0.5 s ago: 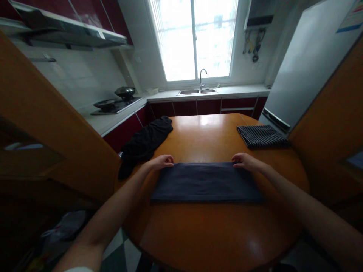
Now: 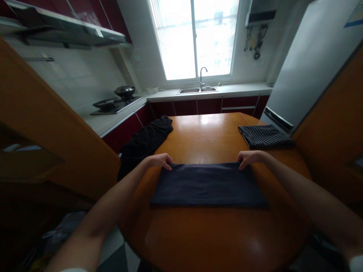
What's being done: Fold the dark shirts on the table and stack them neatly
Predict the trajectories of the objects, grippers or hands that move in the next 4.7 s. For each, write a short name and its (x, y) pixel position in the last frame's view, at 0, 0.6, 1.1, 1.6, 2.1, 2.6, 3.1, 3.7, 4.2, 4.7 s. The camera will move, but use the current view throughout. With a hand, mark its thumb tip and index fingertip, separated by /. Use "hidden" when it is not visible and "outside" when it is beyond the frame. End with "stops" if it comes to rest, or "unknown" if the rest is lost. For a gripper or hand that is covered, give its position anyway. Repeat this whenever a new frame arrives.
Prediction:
gray-blue shirt: (206, 184) (202, 132) (205, 171) stops
left hand: (172, 171)/(171, 169) (166, 136)/(166, 134) (159, 188)/(165, 187) (207, 166)/(209, 157) (190, 167)/(187, 158) (190, 162)/(183, 153) (210, 168)/(209, 160) (212, 168)/(209, 159) (213, 169)/(210, 159) (219, 176)/(218, 165)
right hand: (240, 172)/(240, 170) (238, 129)/(238, 131) (249, 184)/(244, 183) (209, 166)/(207, 157) (222, 164)/(225, 154) (230, 159)/(236, 150) (214, 171)/(213, 162) (242, 154)/(246, 149) (230, 160)/(232, 152) (246, 157)/(246, 156)

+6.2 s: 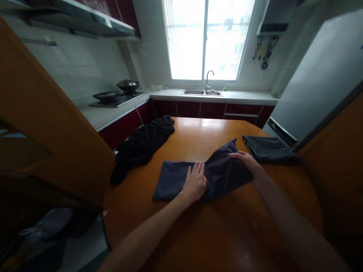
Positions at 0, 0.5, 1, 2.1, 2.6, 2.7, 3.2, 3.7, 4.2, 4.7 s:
gray-blue shirt: (205, 178) (204, 179) (204, 177) (186, 181) (181, 181) stops
left hand: (205, 178)/(205, 167) (208, 182)/(206, 170) (209, 187)/(205, 173) (178, 171)/(178, 159) (170, 174)/(171, 160) (171, 175)/(171, 160) (169, 187)/(169, 167) (169, 181)/(170, 167) (194, 179)/(195, 169) (194, 179)/(196, 169)
right hand: (227, 155)/(228, 154) (220, 154)/(222, 153) unknown

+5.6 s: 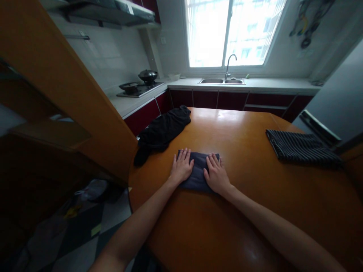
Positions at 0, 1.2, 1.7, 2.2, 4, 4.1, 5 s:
gray-blue shirt: (198, 172) (198, 172) (198, 172) (198, 172) (193, 169) (195, 169) (242, 190)
left hand: (193, 160)/(190, 150) (193, 160)/(191, 150) (193, 161)/(191, 150) (190, 158)/(189, 149) (182, 162)/(179, 157) (182, 162)/(178, 154) (258, 179)/(274, 177)
right hand: (205, 169)/(206, 158) (221, 190)/(205, 173) (215, 188)/(209, 169) (204, 186)/(204, 171) unknown

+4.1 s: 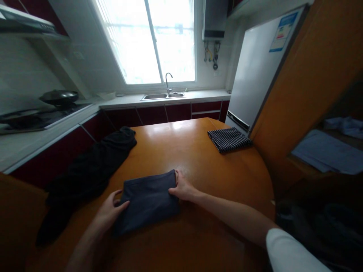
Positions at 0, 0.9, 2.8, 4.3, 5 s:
gray-blue shirt: (149, 201) (196, 199) (228, 141) (227, 138) (229, 138)
left hand: (131, 199)/(126, 191) (210, 180)/(220, 172) (214, 145)/(205, 131) (223, 137)/(222, 129) (231, 142)/(230, 136)
right hand: (170, 192)/(174, 171) (218, 183)/(213, 181) unknown

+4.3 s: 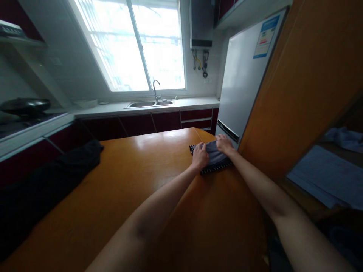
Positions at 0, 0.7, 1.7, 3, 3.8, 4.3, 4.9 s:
left hand: (206, 154)/(206, 144) (216, 161)/(215, 153) (128, 222)/(135, 205) (137, 234)/(144, 212) (31, 230)/(29, 220) outside outside
right hand: (217, 143)/(216, 139) (229, 150)/(230, 149) (137, 223)/(142, 204) (148, 224)/(148, 208) (153, 219)/(158, 203) stops

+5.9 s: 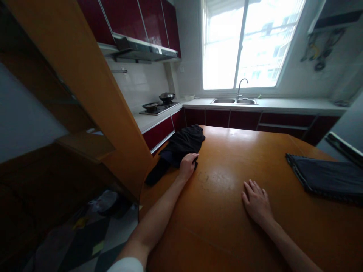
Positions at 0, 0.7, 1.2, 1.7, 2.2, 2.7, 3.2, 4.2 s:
black shirt: (184, 145) (185, 148) (182, 146) (184, 145) (224, 152) (223, 154) (223, 153) (225, 160)
left hand: (193, 161)/(199, 155) (183, 162)/(186, 161) (179, 172)/(185, 168) (176, 168)/(179, 161) (176, 167)/(180, 164) (209, 182)/(211, 179) (241, 188)/(240, 177) (260, 216)/(268, 216)
right hand: (245, 193)/(245, 184) (206, 173)/(208, 165) (178, 163)/(186, 163) (206, 140)/(204, 138) (270, 166)/(269, 162) (259, 191)/(255, 185) (274, 187)/(270, 181) (275, 190)/(271, 191)

